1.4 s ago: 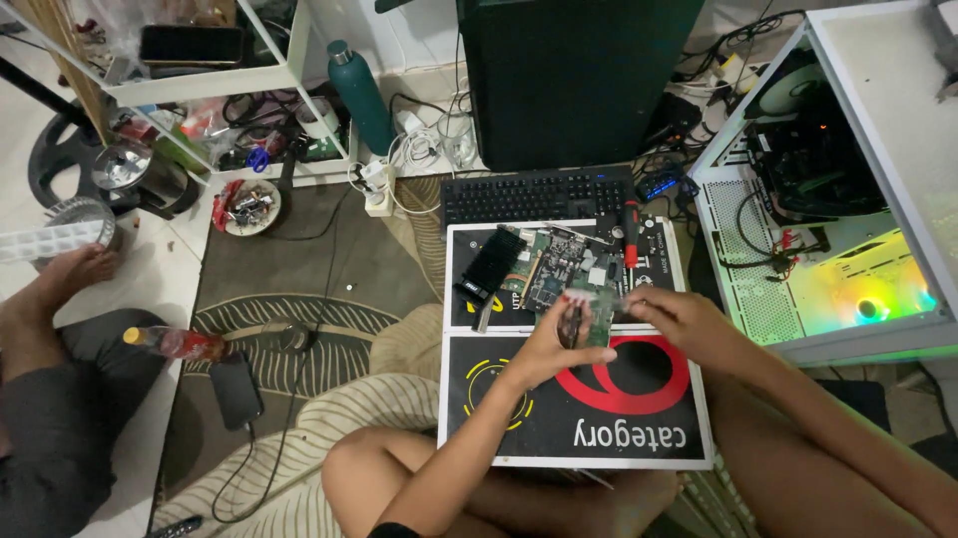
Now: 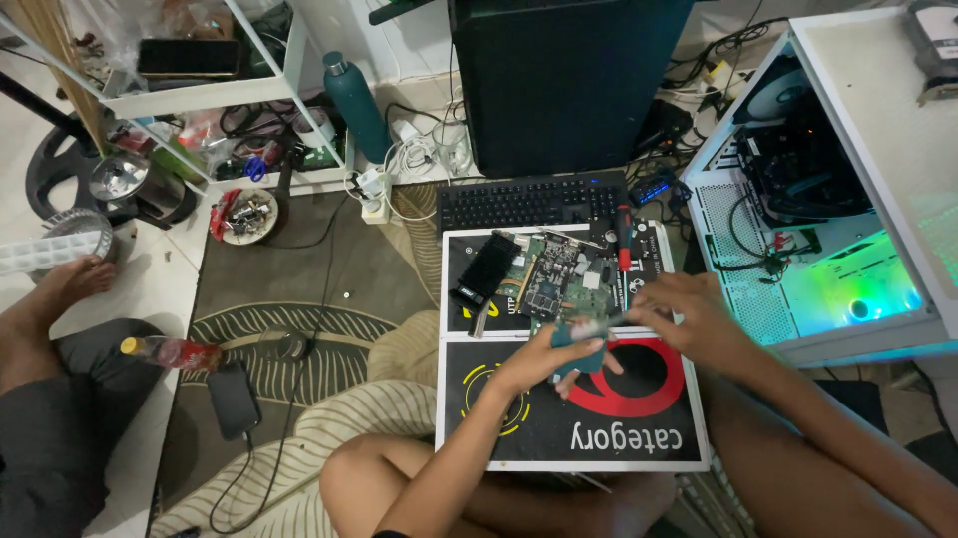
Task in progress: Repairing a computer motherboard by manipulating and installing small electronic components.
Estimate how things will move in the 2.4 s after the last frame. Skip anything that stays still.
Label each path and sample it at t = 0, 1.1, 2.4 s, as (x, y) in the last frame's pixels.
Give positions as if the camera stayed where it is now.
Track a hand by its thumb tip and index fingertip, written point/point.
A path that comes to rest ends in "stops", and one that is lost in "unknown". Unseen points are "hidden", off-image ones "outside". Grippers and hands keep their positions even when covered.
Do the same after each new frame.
left hand: (602, 344)/(608, 341) (602, 356)/(619, 357) (606, 358)/(610, 368)
right hand: (629, 312)/(635, 310) (631, 313)/(636, 321) (640, 298)/(654, 304)

